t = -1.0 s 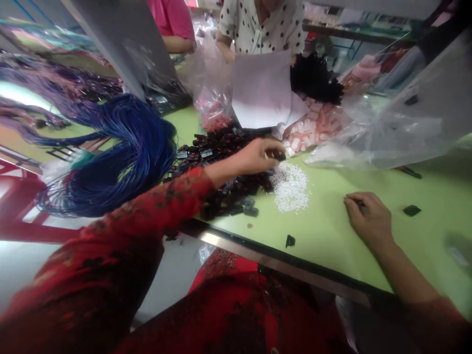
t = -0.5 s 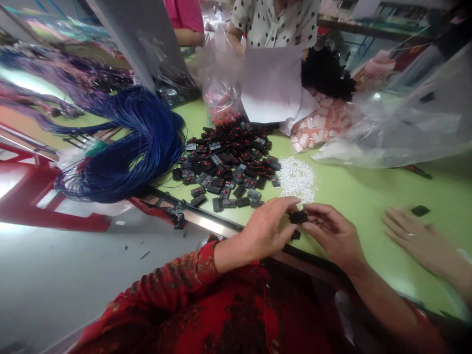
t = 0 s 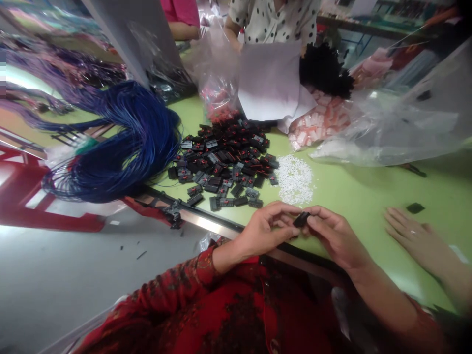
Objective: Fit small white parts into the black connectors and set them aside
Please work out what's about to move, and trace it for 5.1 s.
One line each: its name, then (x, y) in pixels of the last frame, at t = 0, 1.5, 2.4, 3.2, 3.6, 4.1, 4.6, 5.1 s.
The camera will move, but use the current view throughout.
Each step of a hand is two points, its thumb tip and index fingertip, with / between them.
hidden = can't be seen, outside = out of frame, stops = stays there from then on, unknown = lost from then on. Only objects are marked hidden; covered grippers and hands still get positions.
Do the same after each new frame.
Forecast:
black connector: (301, 220) (282, 210) (279, 208) (278, 206) (280, 207) (283, 211) (285, 213) (289, 227)
left hand: (302, 233)/(303, 214) (283, 206)/(285, 202) (282, 204)/(282, 201) (280, 204)/(280, 200) (281, 205)/(282, 199) (285, 211)/(285, 203) (285, 217)/(287, 205) (292, 233)/(293, 219)
right hand: (308, 216)/(301, 215) (303, 209)/(299, 212) (313, 130)/(321, 124) (312, 205)/(308, 206) (304, 207)/(302, 209) (294, 215)/(295, 223) (294, 217)/(293, 224) (295, 230)/(296, 236)

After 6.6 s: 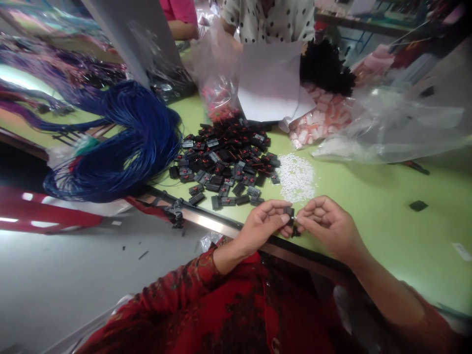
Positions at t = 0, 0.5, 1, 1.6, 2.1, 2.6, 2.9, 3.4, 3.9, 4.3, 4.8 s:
black connector: (290, 215) (292, 217) (293, 218) (292, 220) (294, 227) (363, 223) (420, 220) stops
black connector: (257, 201) (257, 201) (257, 201) (257, 201) (257, 201) (259, 200) (277, 206) (280, 209) (283, 212) (285, 213) (290, 222)
left hand: (291, 216)/(291, 206) (293, 223)/(295, 210) (293, 219)/(294, 209) (293, 225)/(294, 210) (302, 236)/(302, 215) (259, 204)/(262, 200) (277, 206)/(276, 203) (284, 211)/(284, 201) (285, 214)/(286, 204) (285, 220)/(287, 205) (291, 227)/(293, 215)
right hand: (298, 217)/(307, 214) (297, 219)/(303, 212) (296, 218)/(296, 224) (295, 223)/(297, 227) (300, 219)/(301, 228) unknown

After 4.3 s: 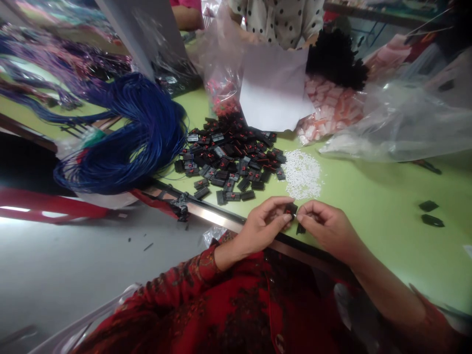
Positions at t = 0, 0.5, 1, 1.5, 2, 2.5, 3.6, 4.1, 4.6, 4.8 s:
black connector: (291, 209) (296, 218) (299, 210) (299, 209) (298, 210) (297, 210) (300, 216) (300, 221) (385, 222) (430, 223)
black connector: (257, 185) (257, 185) (257, 185) (257, 185) (257, 185) (257, 185) (257, 185) (257, 185) (260, 188) (267, 188)
small white plastic part: hidden hidden hidden (310, 205) (302, 211) (301, 211) (303, 219) hidden hidden hidden
left hand: (292, 217)/(293, 202) (297, 224)/(298, 212) (303, 211)/(299, 203) (301, 212)/(300, 204) (300, 213)/(299, 203) (300, 214)/(298, 204) (302, 223)/(303, 209) (308, 233)/(310, 210) (260, 190)/(260, 187) (270, 191)/(272, 188)
right hand: (298, 217)/(300, 222) (298, 222)/(303, 226) (315, 200)/(318, 201) (312, 202)/(312, 208) (306, 207)/(303, 214) (306, 209)/(301, 213) (303, 218)/(304, 220) (305, 218)/(307, 219) (372, 203)/(380, 202) (335, 205)/(336, 204)

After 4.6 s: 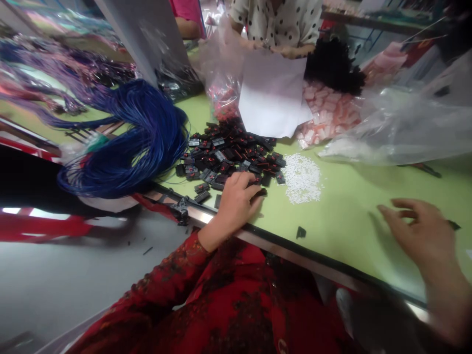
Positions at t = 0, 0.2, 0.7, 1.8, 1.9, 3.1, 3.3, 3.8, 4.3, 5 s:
black connector: (385, 227) (431, 228) stops
black connector: (260, 192) (267, 192) (290, 219) (286, 211) (286, 211) (288, 207) (290, 209) (293, 217) (293, 208) (292, 207)
small white plastic part: hidden hidden hidden (299, 206) (300, 207) (292, 211) (292, 214) (291, 219) (295, 211) (293, 210)
left hand: (260, 194)/(260, 190) (270, 195)/(271, 192) (293, 220)/(291, 209) (288, 209)/(289, 204) (290, 210)/(289, 206) (293, 210)/(292, 200) (292, 212)/(293, 202) (296, 226)/(296, 209) (294, 211)/(293, 199) (295, 209)/(293, 202)
right hand: (373, 207)/(381, 206) (335, 210)/(336, 208) (302, 218)/(301, 214) (303, 203)/(302, 209) (303, 204)/(302, 211) (295, 211)/(296, 218) (293, 212)/(297, 218) (294, 221)/(302, 222) (316, 204)/(315, 204) (308, 203)/(310, 209)

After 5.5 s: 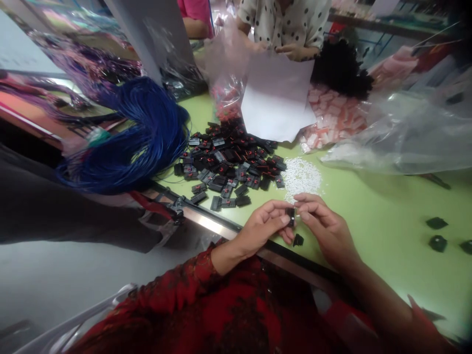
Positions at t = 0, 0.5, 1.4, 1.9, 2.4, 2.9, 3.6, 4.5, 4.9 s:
black connector: (291, 216) (291, 218) (291, 219) (290, 222) (288, 216) (293, 227) (337, 224) (398, 219) (398, 219)
black connector: (280, 183) (280, 183) (280, 183) (280, 183) (280, 183) (280, 183) (280, 183) (279, 181) (286, 205)
left hand: (293, 218)/(293, 209) (294, 221)/(292, 211) (294, 223)/(294, 213) (297, 227)/(294, 216) (291, 216)/(290, 207) (298, 235)/(293, 214) (269, 204)/(278, 197) (268, 202)/(276, 196) (290, 213)/(288, 196)
right hand: (301, 212)/(298, 220) (299, 215)/(296, 220) (296, 220)/(299, 224) (294, 223)/(299, 228) (323, 212)/(322, 212) (296, 225)/(296, 220) unknown

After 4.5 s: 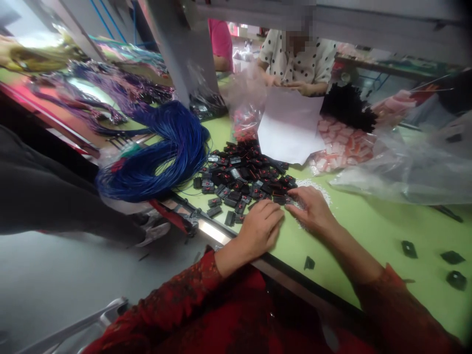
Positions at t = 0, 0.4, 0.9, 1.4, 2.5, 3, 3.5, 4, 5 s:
black connector: (291, 201) (301, 226) (305, 233) (305, 235) (310, 233) (311, 233) (310, 235) stops
small white plastic part: hidden hidden hidden hidden (330, 243) (315, 235) (313, 239) stops
left hand: (280, 221)/(289, 216) (305, 234)/(301, 217) (308, 233)/(306, 225) (309, 236)/(306, 228) (313, 237)/(312, 225) (310, 237)/(313, 223) (309, 236)/(309, 226) (310, 236)/(308, 226) (317, 244)/(310, 232)
right hand: (288, 203)/(287, 194) (299, 236)/(301, 221) (330, 232)/(323, 233) (336, 231)/(329, 231) (331, 241)/(329, 244) (319, 234)/(317, 236) (317, 234)/(316, 239) (316, 235)/(314, 238) (336, 238)/(334, 238)

